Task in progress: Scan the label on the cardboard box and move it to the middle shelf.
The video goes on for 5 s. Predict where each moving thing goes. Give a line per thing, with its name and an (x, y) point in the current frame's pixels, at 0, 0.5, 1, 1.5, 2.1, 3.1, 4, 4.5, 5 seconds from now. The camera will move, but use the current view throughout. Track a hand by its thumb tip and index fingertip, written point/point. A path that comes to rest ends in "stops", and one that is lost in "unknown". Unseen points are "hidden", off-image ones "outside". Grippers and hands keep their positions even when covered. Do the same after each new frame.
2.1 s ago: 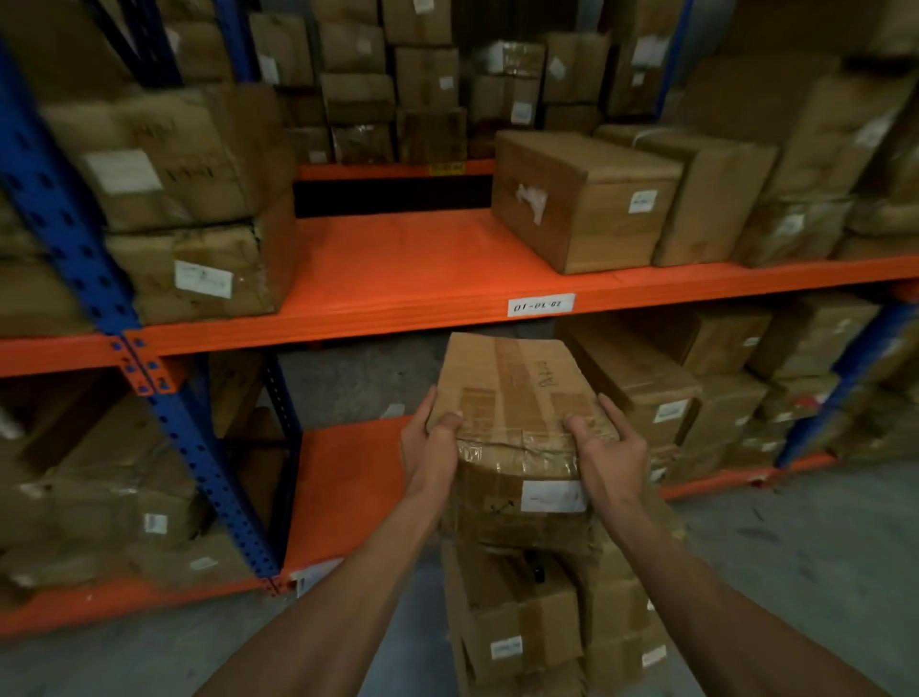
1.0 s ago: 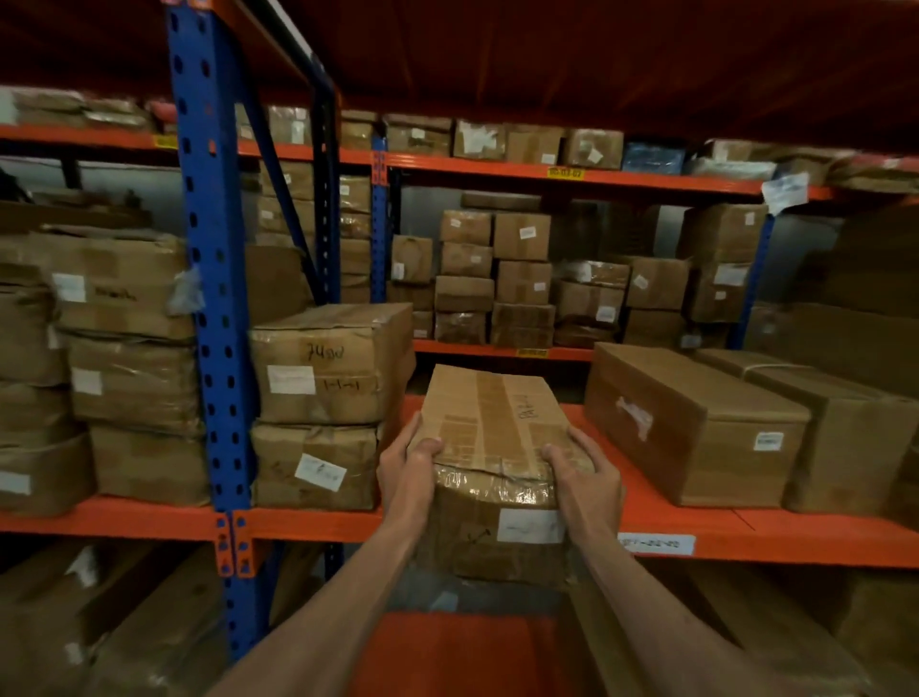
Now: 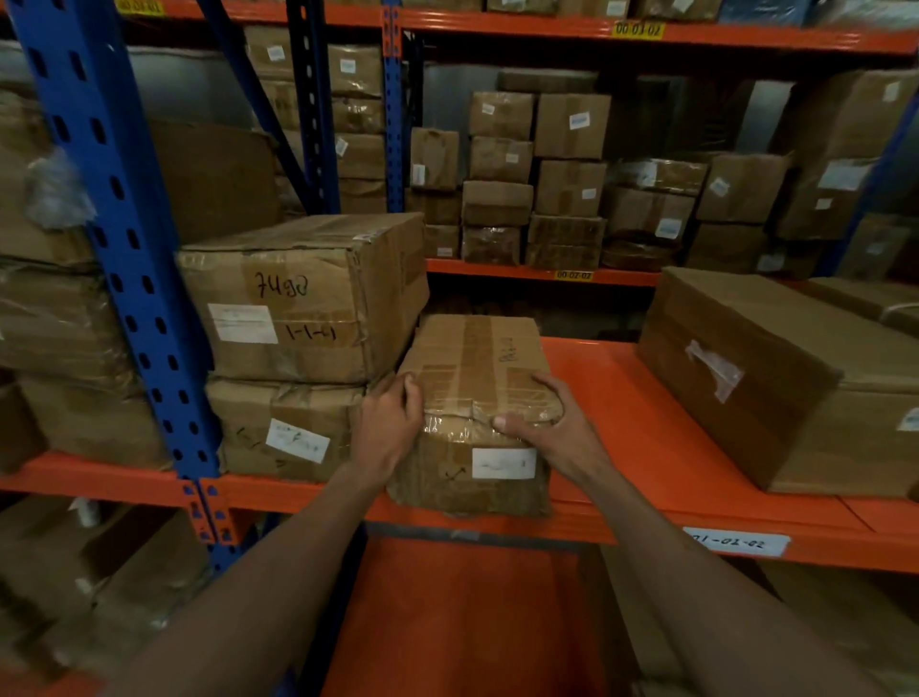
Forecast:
small cardboard box with shiny tape: (474, 417) (460, 409) (458, 403) (464, 412) (496, 476) hidden hidden hidden hidden
left hand: (407, 379)/(415, 394) (443, 413)/(421, 387) (441, 417)/(416, 385) (448, 447)/(421, 396) outside outside outside outside outside
right hand: (495, 423)/(527, 372) (491, 418)/(502, 367) (482, 413)/(496, 363) (498, 442)/(523, 387) outside outside outside outside outside

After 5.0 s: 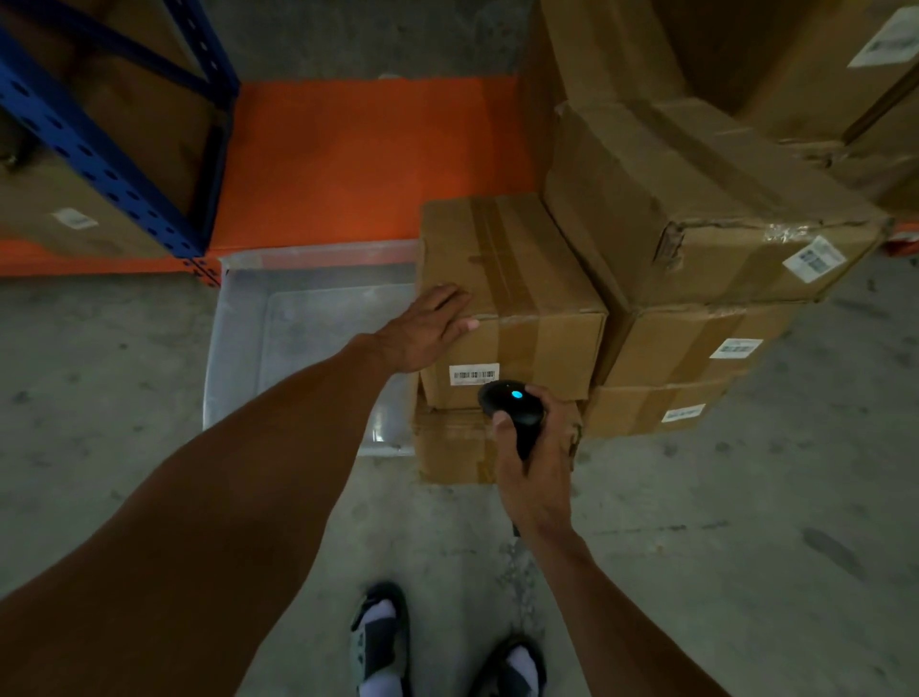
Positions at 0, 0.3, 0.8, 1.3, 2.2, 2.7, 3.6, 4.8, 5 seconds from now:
black handheld barcode scanner: (515, 424) (503, 415) (505, 414) (512, 414) (707, 248) (718, 234) (729, 242) (730, 249) (730, 249)
left hand: (470, 321)/(464, 291) (470, 325)/(464, 291) (471, 325)/(465, 291) (471, 326)/(465, 290) (473, 328)/(466, 286) (472, 329)/(467, 287) (472, 328)/(467, 286) (471, 288)/(432, 273) (473, 289)/(431, 271)
right hand: (497, 411)/(526, 383) (485, 400)/(513, 373) (483, 403)/(510, 377) (492, 403)/(520, 377) (711, 205)/(761, 194) (693, 212)/(767, 183) (684, 248)/(798, 198) (535, 287)/(566, 268) (529, 288)/(557, 266)

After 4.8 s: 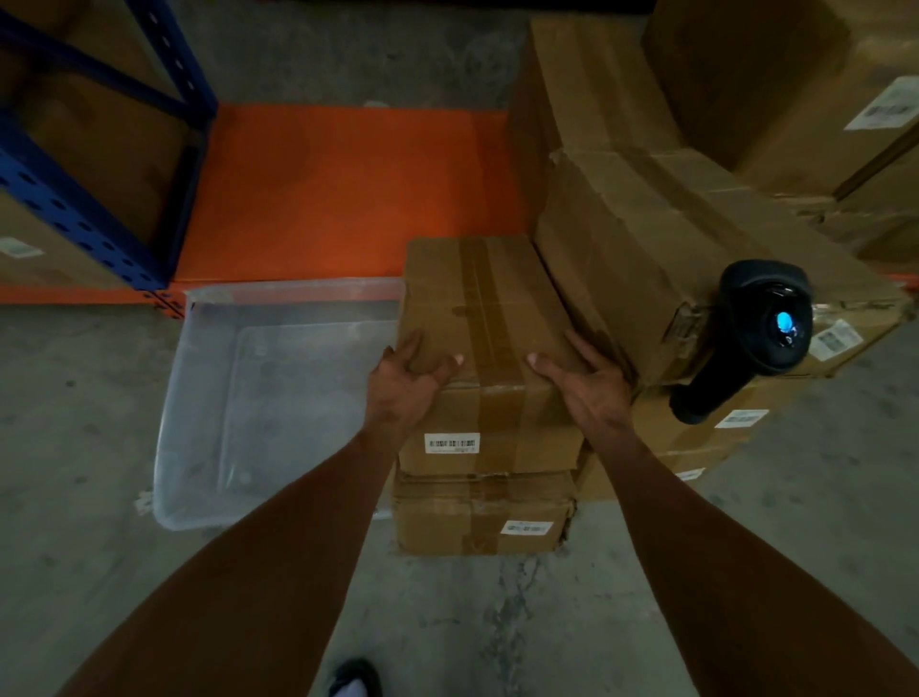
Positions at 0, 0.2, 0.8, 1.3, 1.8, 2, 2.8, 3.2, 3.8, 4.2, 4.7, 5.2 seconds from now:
cardboard box with barcode label on left: (485, 359) (487, 358) (462, 385) hidden hidden hidden hidden hidden hidden hidden hidden hidden
left hand: (462, 353)/(419, 330) (464, 355)/(417, 328) (408, 368)/(367, 342) unknown
right hand: (531, 353)/(564, 329) (525, 355)/(555, 326) (513, 368)/(550, 339) unknown

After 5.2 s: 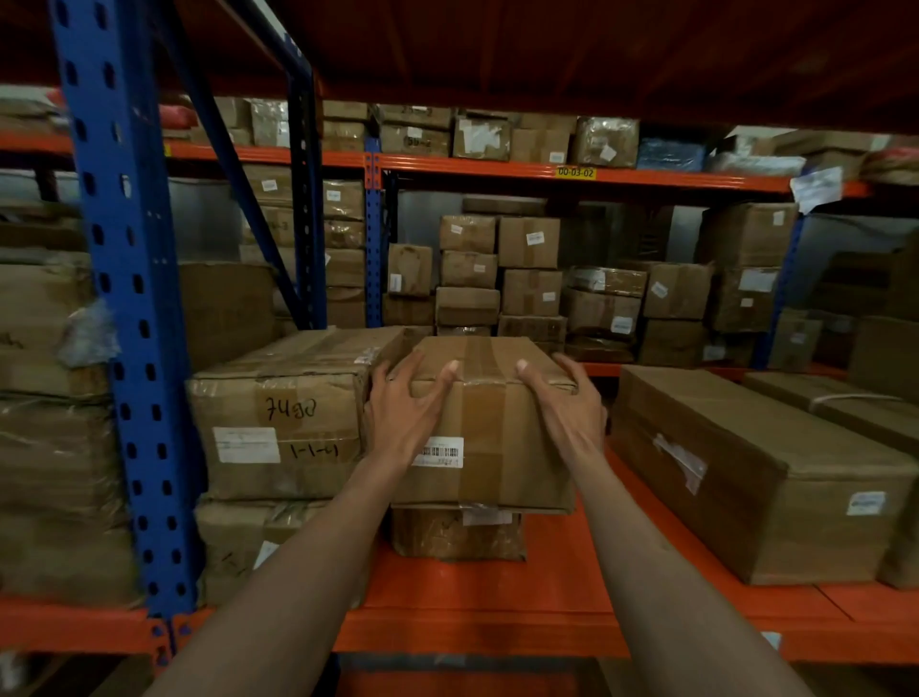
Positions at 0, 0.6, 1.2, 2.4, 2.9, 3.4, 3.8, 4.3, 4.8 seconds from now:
cardboard box with barcode label on left: (478, 424) (483, 425) (474, 395) (469, 399) (469, 400) (471, 401) (471, 399) (464, 405) (464, 405)
left hand: (451, 366)/(420, 352) (452, 372)/(434, 357) (441, 358)/(424, 343) (496, 456)/(471, 372) (488, 476)/(479, 387) (489, 426)/(452, 346) (477, 487)/(444, 408) (564, 682)/(525, 632) outside
right hand: (521, 364)/(548, 353) (550, 381)/(554, 376) (528, 358)/(533, 355) (496, 431)/(537, 405) (504, 437)/(555, 405) (501, 397)/(544, 363) (521, 440)/(554, 406) (599, 645)/(612, 608) outside

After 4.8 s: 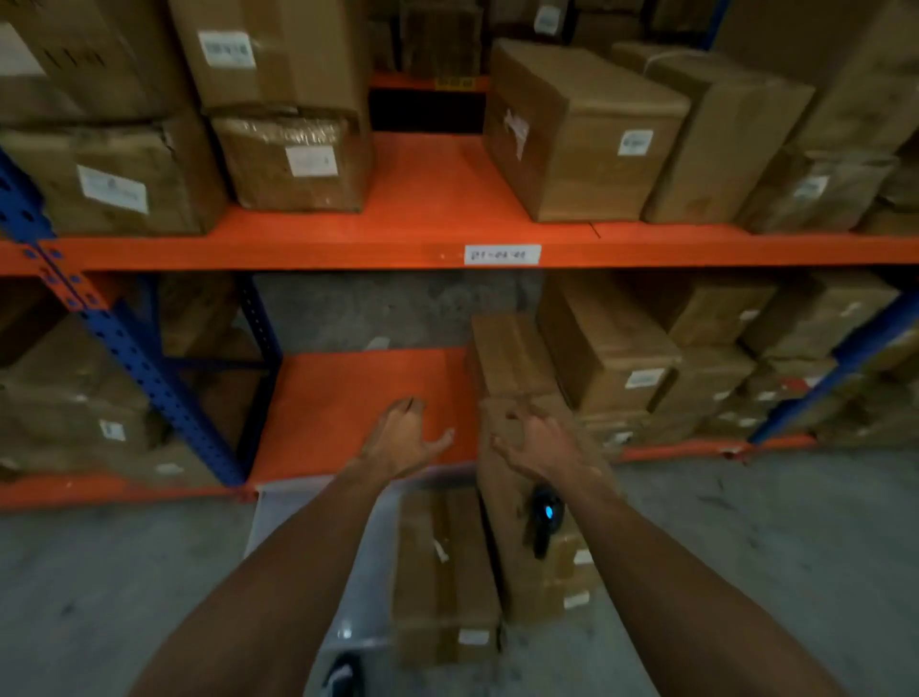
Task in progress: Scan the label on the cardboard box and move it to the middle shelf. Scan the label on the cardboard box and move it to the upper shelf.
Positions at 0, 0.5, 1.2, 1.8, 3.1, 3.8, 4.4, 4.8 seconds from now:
black handheld barcode scanner: (544, 517) (544, 517) (545, 513) (507, 651) (472, 686) (474, 688) (475, 687) (482, 673)
left hand: (452, 430)/(425, 409) (525, 524)/(501, 484) (521, 505)/(517, 476) (452, 613)/(436, 579) (438, 633)/(422, 603) (436, 637)/(433, 601) stops
right hand: (489, 435)/(506, 415) (553, 531)/(583, 501) (528, 529)/(567, 496) (497, 654)/(511, 613) (459, 684)/(481, 663) (459, 689)/(480, 667) (459, 690)/(480, 669) (465, 676)/(486, 656)

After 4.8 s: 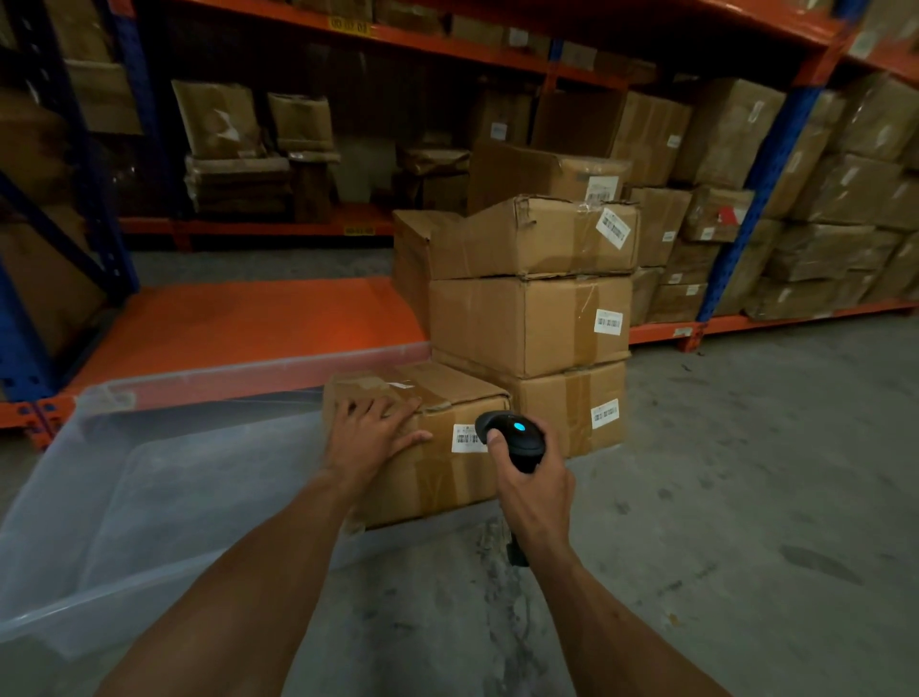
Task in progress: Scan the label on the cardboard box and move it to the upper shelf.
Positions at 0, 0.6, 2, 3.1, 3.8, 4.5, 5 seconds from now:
cardboard box with barcode label on right and white scrap on top: (419, 441) (425, 431) (428, 411) (391, 445) (388, 430) (371, 65) outside
black handheld barcode scanner: (515, 454) (555, 249) (551, 211) stops
left hand: (428, 436)/(413, 401) (436, 406)/(416, 393) (429, 362)/(417, 346) (372, 393)/(341, 395) (353, 387)/(321, 383) outside unknown
right hand: (494, 431)/(519, 413) (539, 216)/(566, 211) (527, 199)/(583, 176) (434, 392)/(455, 380) (432, 383)/(439, 362) outside outside

